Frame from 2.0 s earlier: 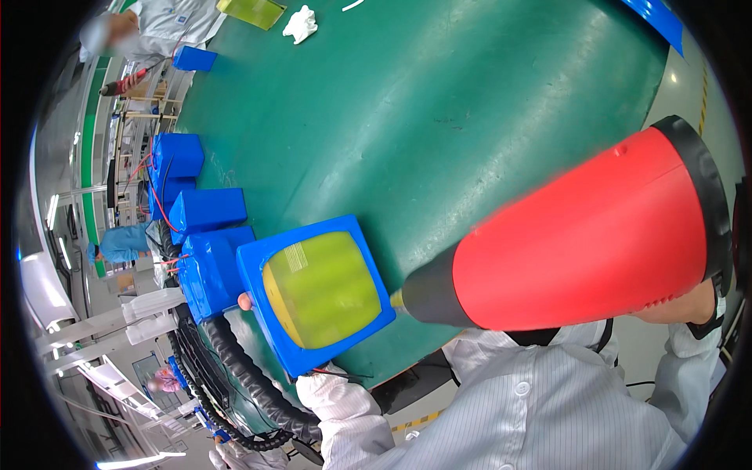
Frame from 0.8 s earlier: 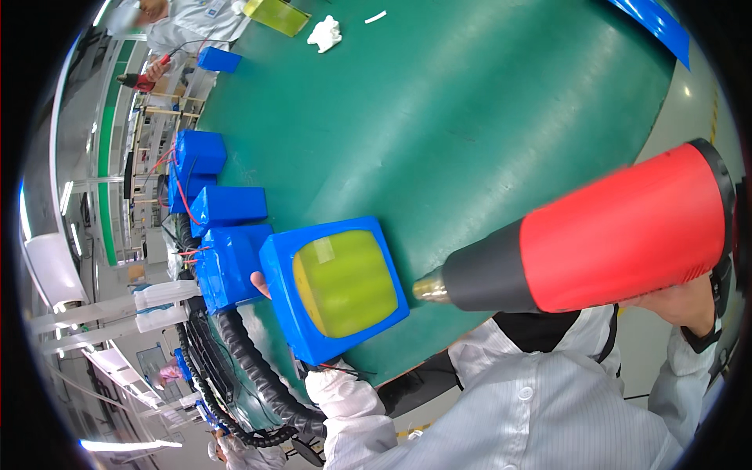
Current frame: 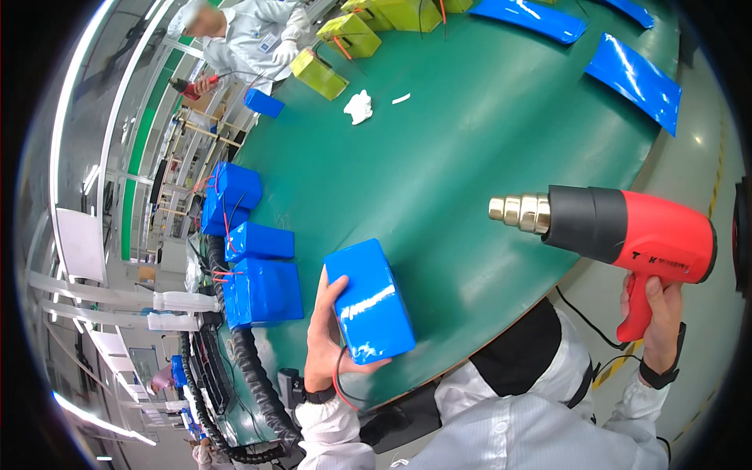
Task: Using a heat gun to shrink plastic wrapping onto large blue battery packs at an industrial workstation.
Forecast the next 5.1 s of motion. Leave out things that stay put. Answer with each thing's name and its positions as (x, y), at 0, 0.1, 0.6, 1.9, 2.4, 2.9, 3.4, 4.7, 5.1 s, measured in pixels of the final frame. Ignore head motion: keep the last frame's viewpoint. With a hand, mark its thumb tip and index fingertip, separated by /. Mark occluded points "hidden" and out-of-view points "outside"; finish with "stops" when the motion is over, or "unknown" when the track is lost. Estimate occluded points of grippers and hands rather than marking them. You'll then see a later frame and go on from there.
red heat gun: (635, 233) (645, 229) (674, 221) (532, 55) (546, 61) stops
blue-wrapped battery pack: (370, 301) (414, 286) (448, 270) (421, 238) (414, 247) (423, 261) (436, 270) (433, 222) (429, 215)
left hand: (389, 359)/(342, 280) (420, 345)/(396, 264) (458, 321)/(443, 221) (460, 260)/(400, 185) (422, 311)/(352, 249) (449, 311)/(378, 282) (432, 336)/(422, 322) (380, 204)/(395, 191) (373, 209)/(382, 196)
right hand: (655, 276)/(638, 264) (660, 272)/(644, 262) (684, 269)/(666, 259) (558, 61)/(543, 104) (566, 73)/(560, 118) (561, 105)/(572, 114) (559, 211)/(560, 173) (457, 189)/(453, 169) (442, 182)/(439, 168)

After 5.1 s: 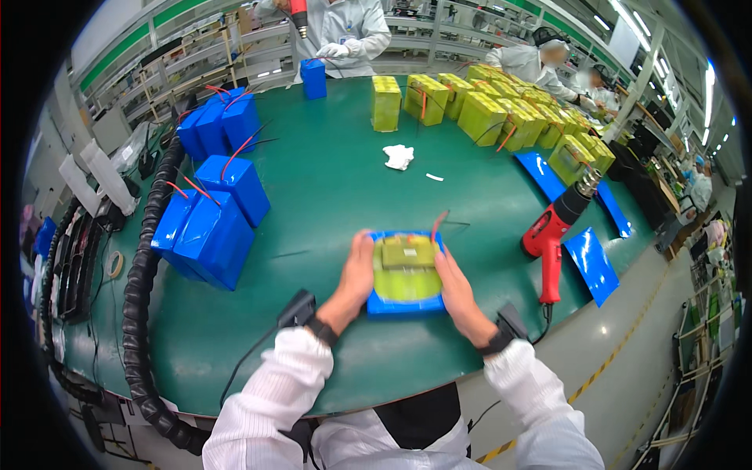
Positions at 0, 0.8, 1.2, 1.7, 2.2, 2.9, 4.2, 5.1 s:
blue-wrapped battery pack: (407, 273) (391, 226) (388, 233) (402, 262) (393, 260) (392, 272) (366, 263) (388, 267)
left hand: (366, 239)/(372, 234) (353, 197)/(356, 199) (352, 202)/(357, 195) (369, 288)/(349, 232) (328, 255)/(325, 234) (357, 339)/(330, 307) (355, 311)/(332, 283) (479, 349)/(486, 337)
right hand: (440, 256)/(434, 244) (419, 205)/(408, 204) (398, 241)/(427, 203) (436, 302)/(434, 242) (363, 368)/(401, 313) (380, 361)/(390, 331) (424, 297)/(434, 275) (441, 261)/(439, 261)

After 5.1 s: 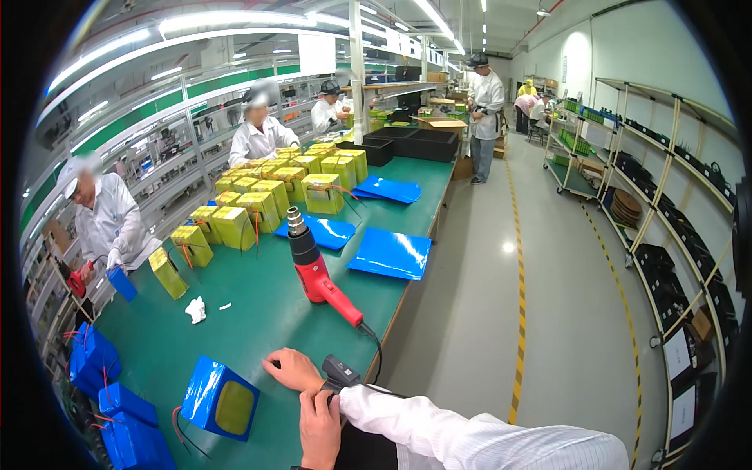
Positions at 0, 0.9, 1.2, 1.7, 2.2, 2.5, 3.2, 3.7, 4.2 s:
blue shrink-wrap sleeve: (391, 254) (391, 254) (391, 254) (391, 254) (391, 254) (385, 250) (412, 215) (356, 358) (256, 393)
left hand: (333, 402)/(327, 391) (275, 385)/(270, 370) (286, 391)/(281, 370) (273, 376)/(272, 349) (315, 413)/(319, 389) (325, 401)/(316, 379) (321, 402)/(319, 383) (340, 410)/(277, 368) (284, 431)/(209, 420)
right hand: (263, 365)/(267, 365) (250, 362)/(256, 363) (226, 360)/(233, 369) (237, 354)/(242, 356) (269, 353)/(281, 353) (395, 278)/(395, 255) (441, 233)/(445, 238) (391, 390)/(418, 362) (319, 420)/(325, 408)

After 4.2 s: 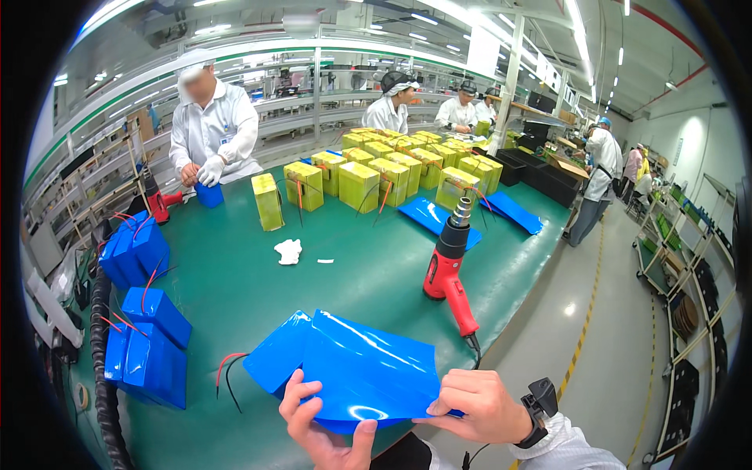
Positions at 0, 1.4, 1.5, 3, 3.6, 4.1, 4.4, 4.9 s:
blue shrink-wrap sleeve: (367, 374) (374, 330) (380, 325) (290, 270) (295, 280) (273, 290) (258, 307) (263, 269)
left hand: (386, 424)/(307, 393) (245, 382)/(256, 369) (245, 377)/(255, 363) (229, 307)/(215, 274) (219, 313)/(220, 299) (222, 316)/(241, 300) (219, 317)/(237, 304) (233, 309)/(241, 282)
right hand: (425, 420)/(444, 411) (457, 339)/(481, 344) (457, 336)/(479, 338) (347, 295)/(328, 274) (370, 294)/(339, 279) (345, 290)/(304, 273) (327, 288)/(284, 269) (336, 242)/(278, 229)

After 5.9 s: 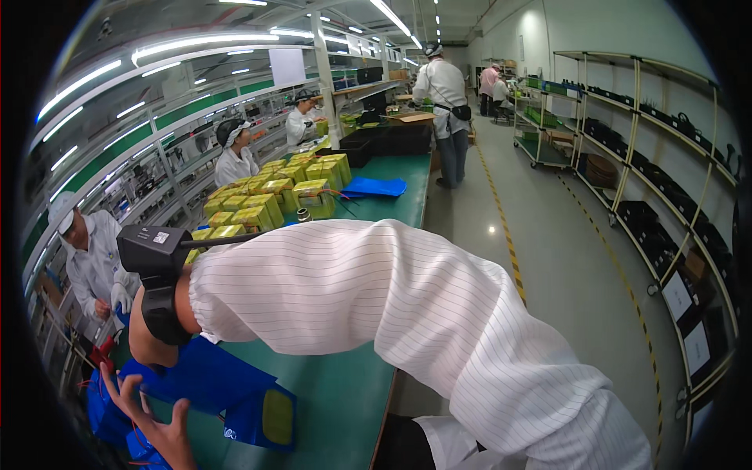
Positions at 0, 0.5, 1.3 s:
left hand: (182, 400)/(130, 375) (175, 405)/(146, 415) (148, 356)/(139, 346)
right hand: (167, 358)/(165, 351) (175, 333)/(179, 328) (141, 335)/(157, 315)

